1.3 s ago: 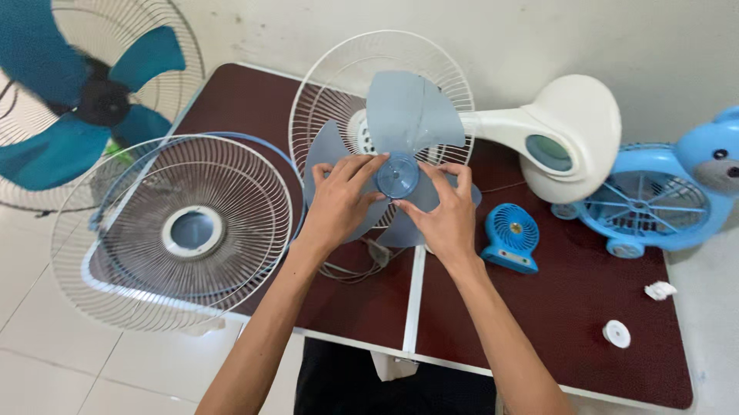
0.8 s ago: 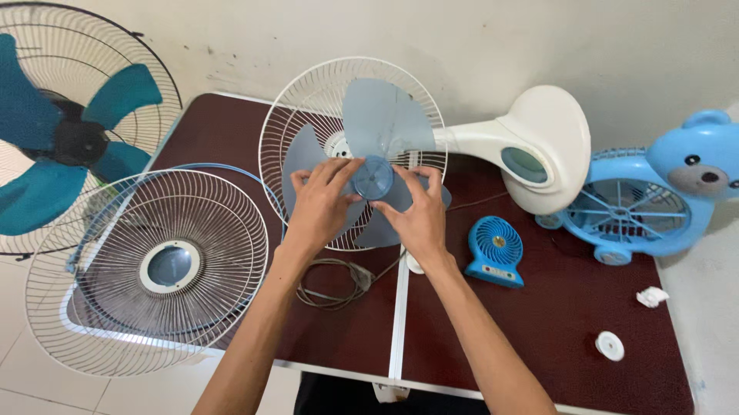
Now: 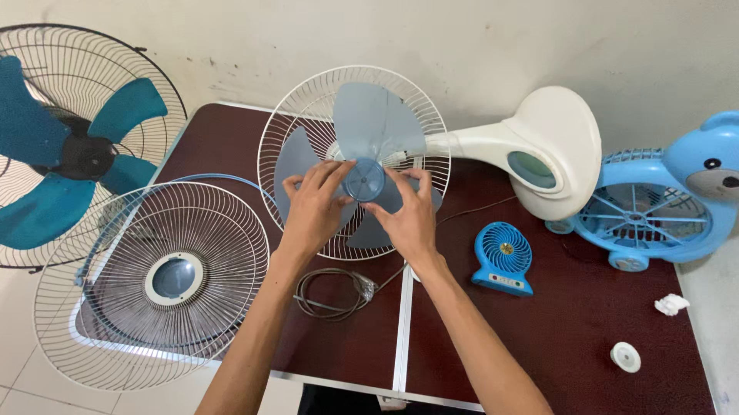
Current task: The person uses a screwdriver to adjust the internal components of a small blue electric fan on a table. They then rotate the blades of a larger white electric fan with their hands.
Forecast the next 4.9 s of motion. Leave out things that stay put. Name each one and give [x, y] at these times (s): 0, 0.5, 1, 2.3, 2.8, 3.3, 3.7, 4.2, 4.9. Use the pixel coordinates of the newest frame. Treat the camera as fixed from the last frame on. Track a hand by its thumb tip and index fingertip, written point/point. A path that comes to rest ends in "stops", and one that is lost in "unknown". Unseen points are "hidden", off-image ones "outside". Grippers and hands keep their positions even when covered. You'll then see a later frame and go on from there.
left hand: [350, 202]/[352, 163] [350, 198]/[354, 160] [345, 196]/[351, 160] [339, 196]/[347, 158] [312, 198]/[294, 164] [322, 202]/[299, 161] [333, 197]/[314, 155] [346, 208]/[342, 174] [296, 203]/[281, 166]
right hand: [364, 208]/[386, 169] [366, 205]/[389, 168] [363, 204]/[385, 171] [356, 199]/[366, 155] [383, 195]/[385, 180] [394, 183]/[381, 150] [397, 194]/[394, 168] [378, 195]/[383, 155] [355, 200]/[363, 152]

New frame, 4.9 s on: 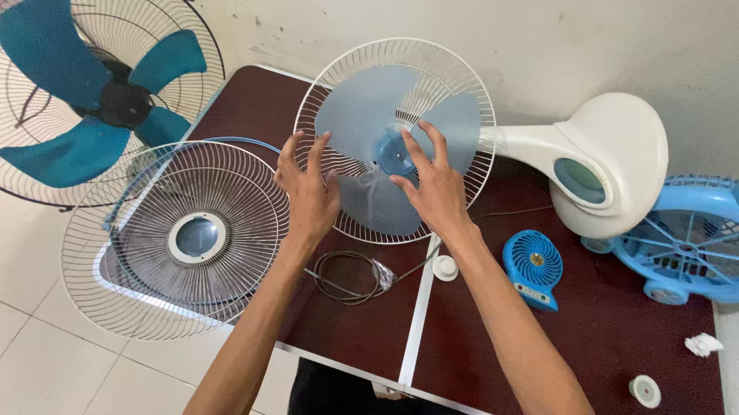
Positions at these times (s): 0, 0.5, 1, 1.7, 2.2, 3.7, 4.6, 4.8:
white round blade cap nut: [445, 267] [445, 267] [445, 267] [445, 267] [452, 269] [442, 251] stops
left hand: [332, 175]/[324, 135] [303, 171]/[288, 123] [304, 174]/[296, 126] [404, 234]/[410, 213] [430, 262]/[441, 244] [385, 181]/[377, 147] [391, 159]/[370, 114] [389, 160]/[374, 111]
right hand: [392, 182]/[408, 132] [385, 174]/[410, 133] [380, 167]/[422, 137] [455, 241]/[454, 227] [441, 275]/[451, 256] [433, 260]/[446, 245] [416, 156]/[439, 150] [414, 154]/[439, 143]

